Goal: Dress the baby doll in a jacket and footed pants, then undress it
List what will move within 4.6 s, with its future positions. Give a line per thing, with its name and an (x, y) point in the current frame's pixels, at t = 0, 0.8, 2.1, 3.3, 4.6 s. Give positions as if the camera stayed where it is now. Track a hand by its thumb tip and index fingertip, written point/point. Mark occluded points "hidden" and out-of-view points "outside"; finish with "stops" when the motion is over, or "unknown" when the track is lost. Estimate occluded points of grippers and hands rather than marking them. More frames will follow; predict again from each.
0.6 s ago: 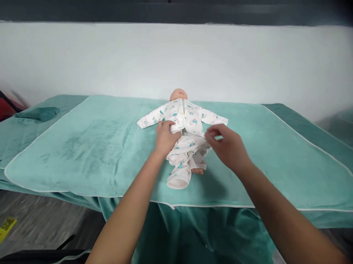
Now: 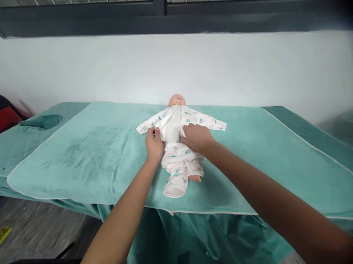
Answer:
white printed baby pants: (181, 164) (182, 163) (178, 150) (180, 147) (182, 143)
left hand: (157, 129)/(159, 133) (163, 146)/(164, 143) (164, 120)/(167, 117) (165, 124)/(164, 125) (167, 124)/(165, 123)
right hand: (183, 137)/(186, 135) (197, 146)/(197, 145) (188, 117)/(187, 115) (192, 124)/(192, 123) (190, 121)/(194, 118)

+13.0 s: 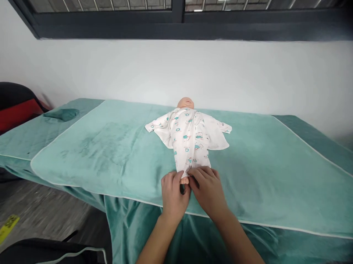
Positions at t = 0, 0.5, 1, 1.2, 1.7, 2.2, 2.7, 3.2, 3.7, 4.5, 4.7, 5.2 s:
white printed baby pants: (191, 144) (188, 148) (189, 144) (190, 145) (190, 148) (189, 148) (188, 150) (186, 152) (186, 148) (188, 150) (188, 150) (189, 153)
left hand: (184, 182)/(185, 172) (171, 186)/(174, 176) (201, 189)/(201, 174) (203, 186)/(202, 179) (198, 194)/(198, 195) (171, 140)/(174, 137) (173, 138)/(171, 138) (164, 137)/(164, 137) (167, 138)/(168, 136) (170, 137)/(171, 141) (172, 138)/(170, 145) (169, 137)/(170, 141)
right hand: (192, 177)/(188, 176) (197, 192)/(188, 187) (208, 176)/(205, 175) (214, 189)/(209, 185) (215, 200)/(208, 197) (186, 110)/(185, 111) (176, 111)/(180, 111) (174, 111)/(174, 111) (181, 184)/(184, 181) (186, 186)/(189, 191) (193, 181)/(196, 181) (194, 153)/(194, 156)

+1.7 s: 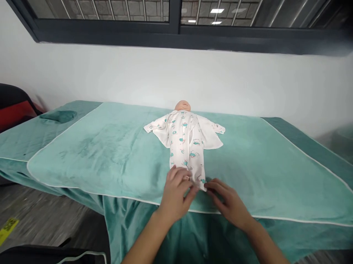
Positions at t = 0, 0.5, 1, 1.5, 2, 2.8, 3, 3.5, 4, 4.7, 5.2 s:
white printed baby pants: (187, 147) (186, 147) (185, 148) (183, 150) (183, 146) (185, 148) (185, 148) (186, 151) (186, 151) (187, 155) (187, 155)
left hand: (196, 186)/(195, 188) (169, 140)/(172, 137) (171, 138)/(169, 139) (162, 138)/(163, 138) (165, 139)/(166, 137) (169, 137)/(169, 141) (170, 137)/(168, 145) (167, 138)/(168, 141) stops
right hand: (210, 193)/(204, 190) (183, 112)/(182, 113) (173, 113)/(177, 113) (171, 113)/(172, 113) (179, 179)/(182, 177) (184, 180)/(187, 185) (190, 175)/(193, 176) (191, 150)/(191, 153) (175, 117)/(176, 116) (170, 117)/(166, 114) (175, 108)/(173, 109)

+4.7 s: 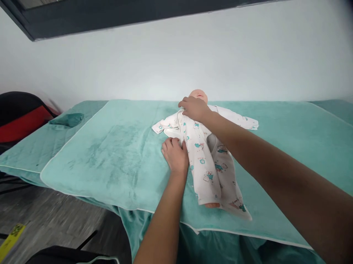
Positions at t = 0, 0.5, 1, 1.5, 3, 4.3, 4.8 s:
white printed baby jacket: (197, 122) (196, 121) (200, 121) (201, 120) (206, 125) (201, 128) (204, 134)
left hand: (182, 143)/(180, 141) (183, 144)/(184, 143) (182, 140)/(179, 135) (185, 147)/(192, 143) (222, 143)/(223, 136) (199, 100)/(201, 99) (201, 98)/(203, 101)
right hand: (184, 112)/(179, 109) (191, 101)/(187, 101) (198, 98)/(191, 99) unknown

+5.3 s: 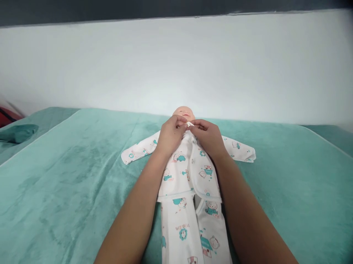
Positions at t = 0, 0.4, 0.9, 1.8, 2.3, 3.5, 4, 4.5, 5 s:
left hand: (186, 126)/(187, 124) (186, 127)/(187, 121) (185, 129)/(184, 120) (184, 126)/(181, 121) (184, 127)/(184, 122) (187, 142)/(186, 145) (184, 140)/(184, 140) (187, 139)/(185, 143) (186, 138)/(185, 144)
right hand: (190, 129)/(188, 127) (188, 133)/(184, 131) (188, 132)/(184, 122) (189, 130)/(190, 125) (190, 129)/(189, 125) (189, 139)/(191, 143) (188, 138)/(191, 141) (188, 134)/(193, 139) (191, 134)/(192, 140)

